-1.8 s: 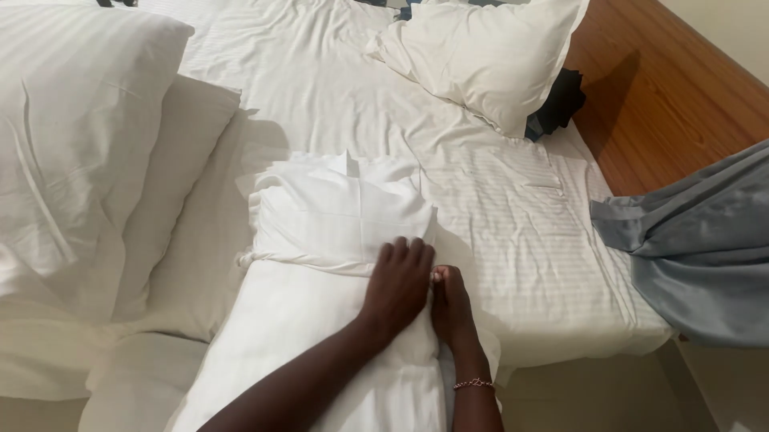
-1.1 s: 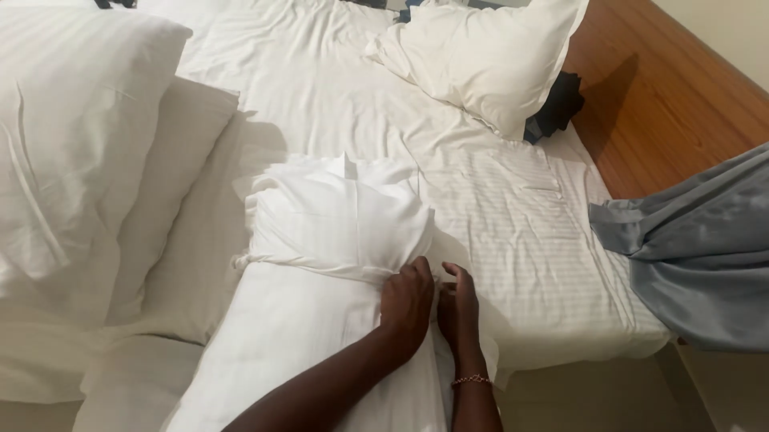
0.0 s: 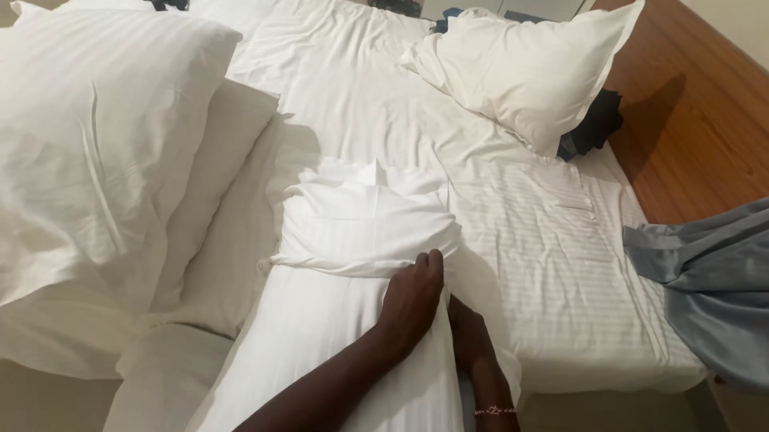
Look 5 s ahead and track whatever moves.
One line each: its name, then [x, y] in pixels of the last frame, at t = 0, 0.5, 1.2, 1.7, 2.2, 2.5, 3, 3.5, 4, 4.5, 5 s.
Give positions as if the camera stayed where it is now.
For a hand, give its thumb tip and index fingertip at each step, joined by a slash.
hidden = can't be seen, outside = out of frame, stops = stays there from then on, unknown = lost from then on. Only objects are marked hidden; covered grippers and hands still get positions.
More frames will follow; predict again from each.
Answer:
left hand: [428, 283]/[429, 271] [445, 294]/[443, 285] [455, 303]/[450, 295] [458, 305]/[444, 296] [434, 298]/[427, 291] [434, 304]/[423, 304] [437, 295]/[423, 291] [430, 301]/[420, 303] [414, 292]/[400, 295] [409, 288]/[391, 291] [369, 272]/[356, 282]
right hand: [440, 308]/[441, 293] [456, 303]/[459, 291] [469, 311]/[452, 304] [459, 307]/[451, 300] [460, 305]/[444, 300] [449, 310]/[447, 300] [451, 310]/[447, 307] [443, 314]/[441, 304] [442, 295]/[436, 303] [419, 294]/[417, 291] [406, 284]/[408, 287]

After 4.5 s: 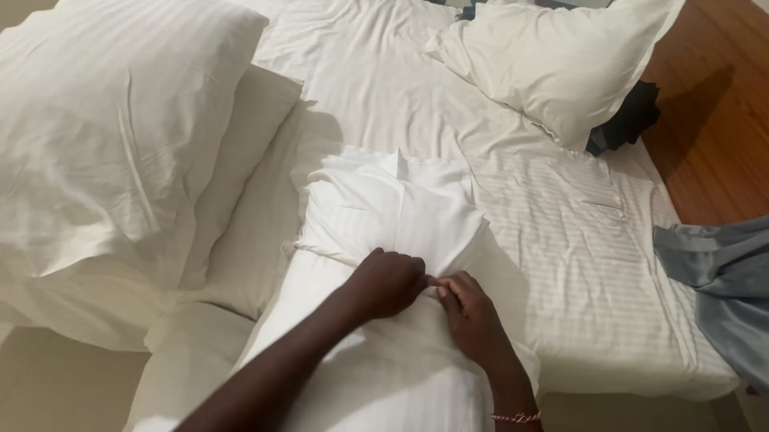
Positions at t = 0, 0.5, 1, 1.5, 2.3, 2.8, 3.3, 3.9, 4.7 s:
left hand: [428, 281]/[410, 284] [389, 264]/[375, 274] [373, 269]/[359, 272] [356, 270]/[351, 274] [332, 273]/[331, 272] [316, 271]/[319, 265] [318, 274]/[313, 275] [292, 262]/[294, 263] [285, 258]/[287, 251]
right hand: [438, 288]/[436, 285] [425, 277]/[428, 280] [408, 276]/[410, 283] [361, 283]/[370, 275] [364, 281]/[363, 274] [348, 272]/[351, 273] [323, 276]/[329, 273] [315, 277]/[320, 269] [300, 271]/[306, 260]

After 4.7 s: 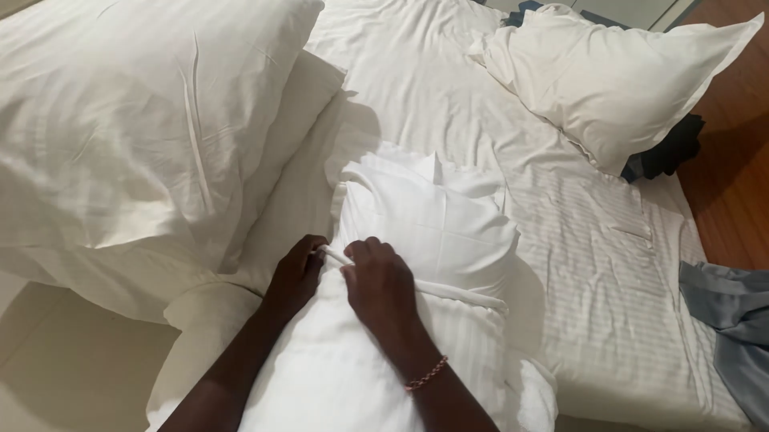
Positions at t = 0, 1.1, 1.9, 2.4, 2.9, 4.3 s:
white pillow with rolled-edge pillowcase: [416, 288] [405, 286] [408, 290] [406, 288] [405, 287] [399, 291]
left hand: [322, 253]/[324, 245] [300, 250]/[314, 274] [337, 277]/[335, 261] [310, 275]/[314, 272] [318, 268]/[318, 255] [355, 287]/[355, 279]
right hand: [344, 270]/[350, 260] [341, 264]/[343, 268] [347, 261]/[349, 265] [335, 267]/[341, 270] [338, 264]/[344, 267] [372, 277]/[376, 287]

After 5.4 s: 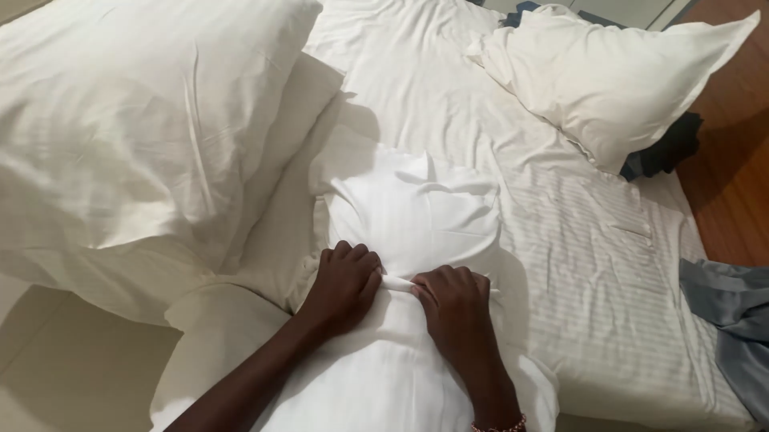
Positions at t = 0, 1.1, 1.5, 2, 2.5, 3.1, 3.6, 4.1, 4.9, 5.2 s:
white pillow with rolled-edge pillowcase: [401, 284] [414, 286] [416, 284] stops
left hand: [374, 276]/[376, 275] [431, 296]/[431, 288] [444, 287]/[437, 280] [457, 294]/[448, 283] [477, 302]/[478, 292] [478, 297]/[476, 287] [492, 304]/[479, 292] [497, 307]/[494, 291] [504, 305]/[501, 291] [504, 310]/[494, 295]
right hand: [411, 290]/[415, 282] [456, 287]/[455, 294] [472, 293]/[474, 289] [480, 294]/[482, 283] [492, 299]/[484, 287] [505, 297]/[500, 291] [500, 300]/[503, 287] [508, 309]/[501, 293] [511, 306]/[512, 291] [506, 306]/[505, 295]

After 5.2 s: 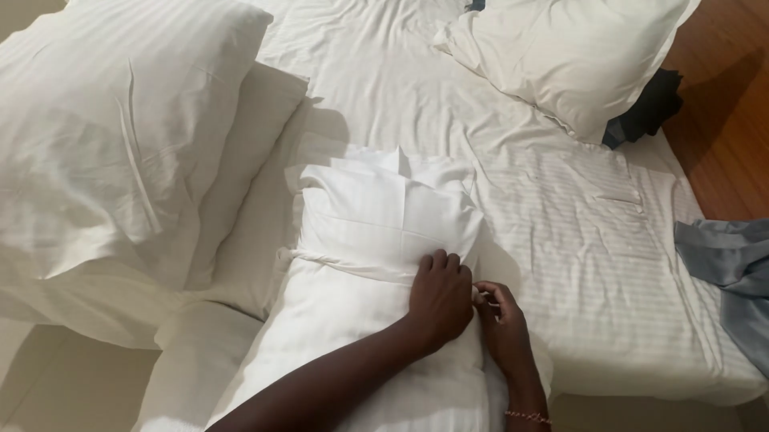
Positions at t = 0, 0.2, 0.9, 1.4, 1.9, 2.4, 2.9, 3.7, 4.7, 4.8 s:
left hand: [470, 300]/[459, 285] [478, 299]/[460, 285] [480, 294]/[465, 278] [475, 292]/[467, 275] [467, 308]/[458, 297] [467, 298]/[470, 283] [474, 305]/[469, 294] [459, 309]/[454, 303] [435, 300]/[427, 293] [436, 295]/[425, 291]
right hand: [475, 295]/[473, 284] [477, 300]/[478, 283] [478, 296]/[481, 283] [486, 296]/[478, 284] [487, 291]/[479, 283] [492, 299]/[473, 291] [481, 312]/[487, 289] [476, 305]/[474, 300] [457, 305]/[459, 293] [449, 303]/[451, 284]

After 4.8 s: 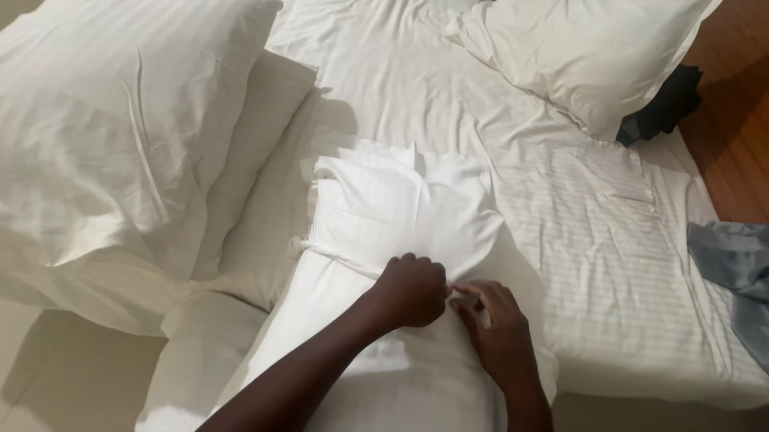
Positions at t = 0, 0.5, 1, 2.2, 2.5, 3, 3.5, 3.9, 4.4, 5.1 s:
white pillow with rolled-edge pillowcase: [392, 280] [393, 283] [392, 285] [391, 286] [389, 284] [388, 282] [380, 284] [376, 286] [380, 285] [384, 285]
left hand: [443, 294]/[432, 290] [409, 284]/[403, 282] [408, 285]/[401, 285] [355, 277]/[351, 270] [346, 267]/[349, 267] [329, 268]/[327, 259] [324, 276]/[322, 266] [295, 263]/[299, 253] [290, 269]/[296, 261] [298, 278]/[299, 262]
right hand: [457, 303]/[459, 283] [460, 302]/[460, 298] [427, 295]/[430, 288] [388, 286]/[393, 286] [379, 285]/[385, 280] [363, 274]/[370, 275] [329, 279]/[337, 268] [333, 268]/[336, 271] [328, 271]/[332, 269] [301, 268]/[307, 268]

